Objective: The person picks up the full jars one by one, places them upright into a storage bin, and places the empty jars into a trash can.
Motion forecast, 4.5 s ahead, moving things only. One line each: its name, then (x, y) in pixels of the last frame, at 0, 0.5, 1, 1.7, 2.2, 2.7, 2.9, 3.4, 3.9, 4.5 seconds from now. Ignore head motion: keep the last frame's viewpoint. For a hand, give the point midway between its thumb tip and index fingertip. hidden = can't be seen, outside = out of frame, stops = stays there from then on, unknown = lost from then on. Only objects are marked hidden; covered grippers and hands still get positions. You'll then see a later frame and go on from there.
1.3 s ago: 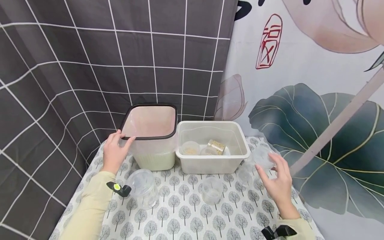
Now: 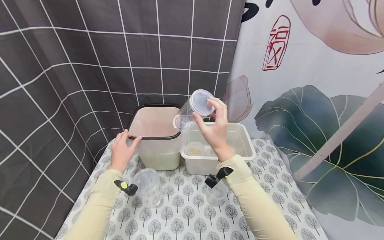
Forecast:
tall narrow clear lidded jar: (194, 109) (175, 113) (168, 119) hidden hidden hidden hidden hidden hidden hidden
right hand: (203, 108) (181, 109) (171, 117) (176, 124) (197, 135) (216, 146) (219, 153) (221, 179) (218, 192) (217, 194)

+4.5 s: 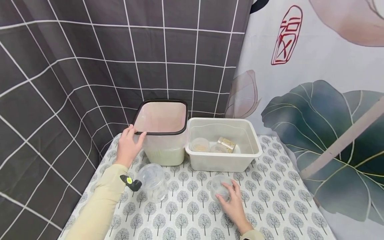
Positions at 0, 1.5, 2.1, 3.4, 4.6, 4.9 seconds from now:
small clear lidded jar: (221, 188) (205, 147) (191, 126) hidden hidden hidden
right hand: (222, 191) (216, 155) (200, 134) (179, 126) (178, 147) (168, 159)

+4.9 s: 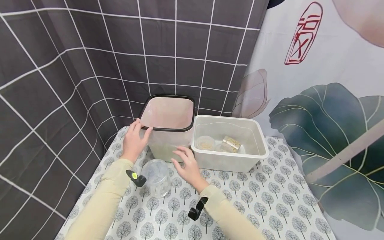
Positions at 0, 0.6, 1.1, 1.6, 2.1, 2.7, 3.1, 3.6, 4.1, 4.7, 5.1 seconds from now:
large wide clear lidded jar: (158, 177) (158, 177) (156, 176) (159, 175) (164, 173) (171, 161) (173, 152) (177, 138) (184, 120) (183, 110) (180, 110)
right hand: (174, 157) (159, 180) (157, 180) (160, 174) (167, 174) (175, 164) (180, 157) (186, 145) (192, 128) (189, 118) (185, 120)

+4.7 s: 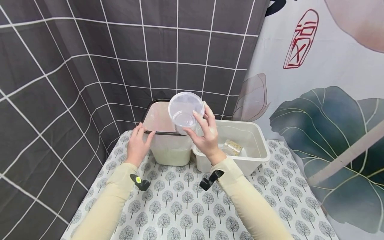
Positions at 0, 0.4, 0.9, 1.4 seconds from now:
large wide clear lidded jar: (185, 113) (182, 114) (181, 119) (181, 127)
right hand: (191, 121) (187, 123) (186, 127) (189, 134)

